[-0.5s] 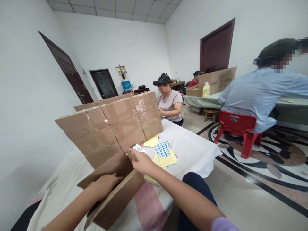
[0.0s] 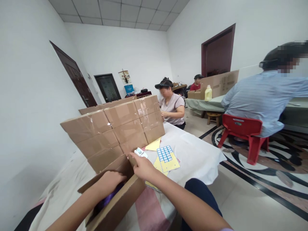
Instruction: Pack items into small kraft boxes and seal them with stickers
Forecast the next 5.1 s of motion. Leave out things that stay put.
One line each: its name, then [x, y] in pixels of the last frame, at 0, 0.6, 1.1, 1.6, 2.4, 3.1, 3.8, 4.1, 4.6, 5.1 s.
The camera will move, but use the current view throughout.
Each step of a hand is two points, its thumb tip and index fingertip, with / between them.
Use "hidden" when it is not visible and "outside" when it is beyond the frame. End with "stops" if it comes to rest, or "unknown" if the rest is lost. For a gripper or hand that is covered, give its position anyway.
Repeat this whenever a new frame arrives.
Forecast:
small kraft box: [116, 194] [114, 199] [111, 195] [114, 196] [116, 194] [104, 191] [102, 191] stops
right hand: [136, 168]/[130, 153] [129, 165]/[127, 165] [126, 175]/[134, 171] [126, 173]/[122, 166] [125, 176]/[126, 177] [143, 151]/[144, 153] [138, 149]/[139, 152] [138, 150]/[139, 152] [141, 150]/[142, 152] [142, 151]/[143, 152]

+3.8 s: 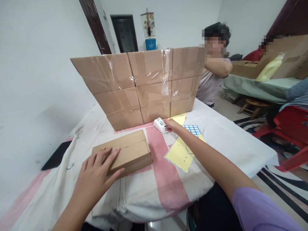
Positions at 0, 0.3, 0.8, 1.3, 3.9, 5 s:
right hand: [161, 121]/[161, 123] [161, 122]/[160, 123] [164, 122]/[164, 124] [165, 124]/[166, 126] [163, 126]/[165, 128] [165, 129]/[166, 129]

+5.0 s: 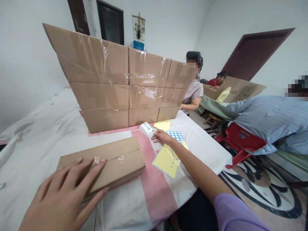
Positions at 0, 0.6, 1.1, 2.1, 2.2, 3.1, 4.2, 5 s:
small kraft box: hidden [111, 168] [108, 168] [124, 193] [122, 192] [119, 182] [119, 182] [118, 201]
piece of clear tape: hidden hidden [156, 133] [149, 143] [143, 145] [89, 173] [90, 171] [105, 207]
right hand: [153, 133]/[154, 134] [151, 131]/[150, 131] [155, 129]/[156, 131] [137, 159]/[137, 139] [138, 159]/[133, 140] [134, 166]/[123, 154] [134, 166]/[124, 154] [106, 211]/[114, 221]

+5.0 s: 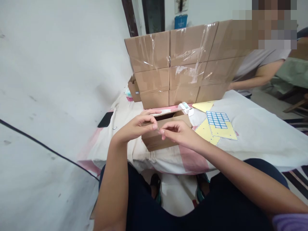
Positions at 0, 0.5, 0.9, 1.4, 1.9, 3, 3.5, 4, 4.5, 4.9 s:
sheet of blue-bordered stickers: [220, 124] [220, 124] [220, 124] [220, 124] [220, 124] [220, 124] [220, 124] [221, 124] [213, 120] [213, 121]
piece of clear tape: [159, 130] [162, 131] [162, 130] [156, 127] [150, 122] [152, 123] stops
left hand: [158, 127]/[155, 132] [161, 129]/[158, 132] [159, 128]/[157, 132] [157, 121]/[154, 127] [153, 120]/[150, 126] [155, 124]/[151, 118] [156, 126]/[152, 118] [155, 120]/[153, 118] [154, 118]/[152, 117] [135, 108]/[135, 108]
right hand: [159, 131]/[162, 139] [164, 131]/[165, 134] [167, 132]/[167, 136] [158, 134]/[159, 140] [162, 128]/[158, 120] [162, 128]/[159, 120] [161, 128]/[159, 121] [226, 121]/[233, 123] [218, 124]/[228, 119] [216, 124]/[219, 120]

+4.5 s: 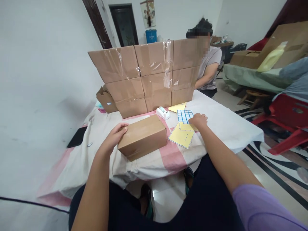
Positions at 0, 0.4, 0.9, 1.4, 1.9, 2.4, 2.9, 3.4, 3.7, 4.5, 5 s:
small kraft box: [143, 137] [143, 137] [139, 134] [140, 135] [140, 135] [141, 135] [139, 137] [141, 137] [140, 137] [136, 138] [136, 138]
sheet of blue-bordered stickers: [187, 119] [186, 121] [180, 119] [187, 127] [186, 133] stops
left hand: [129, 127]/[128, 126] [106, 120]/[108, 119] [157, 139]/[162, 131] [125, 125]/[124, 119] [123, 127]/[124, 128] [130, 136]/[131, 137] [131, 140]/[129, 136] [130, 139]/[128, 134] [131, 139]/[128, 134] [130, 140]/[128, 135] [128, 140]/[127, 134]
right hand: [191, 122]/[197, 117] [189, 123]/[192, 118] [185, 112]/[180, 112] [188, 117]/[187, 113] [150, 138]/[143, 131] [152, 135]/[143, 130] [151, 135]/[144, 131] [156, 125]/[155, 117] [156, 125]/[156, 120] [150, 126]/[149, 122] [152, 127]/[152, 123]

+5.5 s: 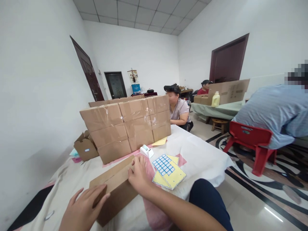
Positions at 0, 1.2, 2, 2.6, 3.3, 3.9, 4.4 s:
small kraft box: [116, 189] [119, 186] [116, 182] stops
sheet of blue-bordered stickers: [168, 171] [168, 171] [162, 168] [157, 164] [172, 160] [175, 157] [177, 157]
small blue-bordered sticker: hidden hidden hidden hidden [169, 158] [154, 155] [154, 171]
left hand: [107, 195]/[107, 187] [104, 191]/[103, 182] [84, 191]/[85, 184] [163, 162]/[160, 154] [168, 159]/[169, 158] [151, 155]/[153, 158] [155, 169]/[153, 171]
right hand: [133, 171]/[133, 166] [166, 146]/[165, 144] unknown

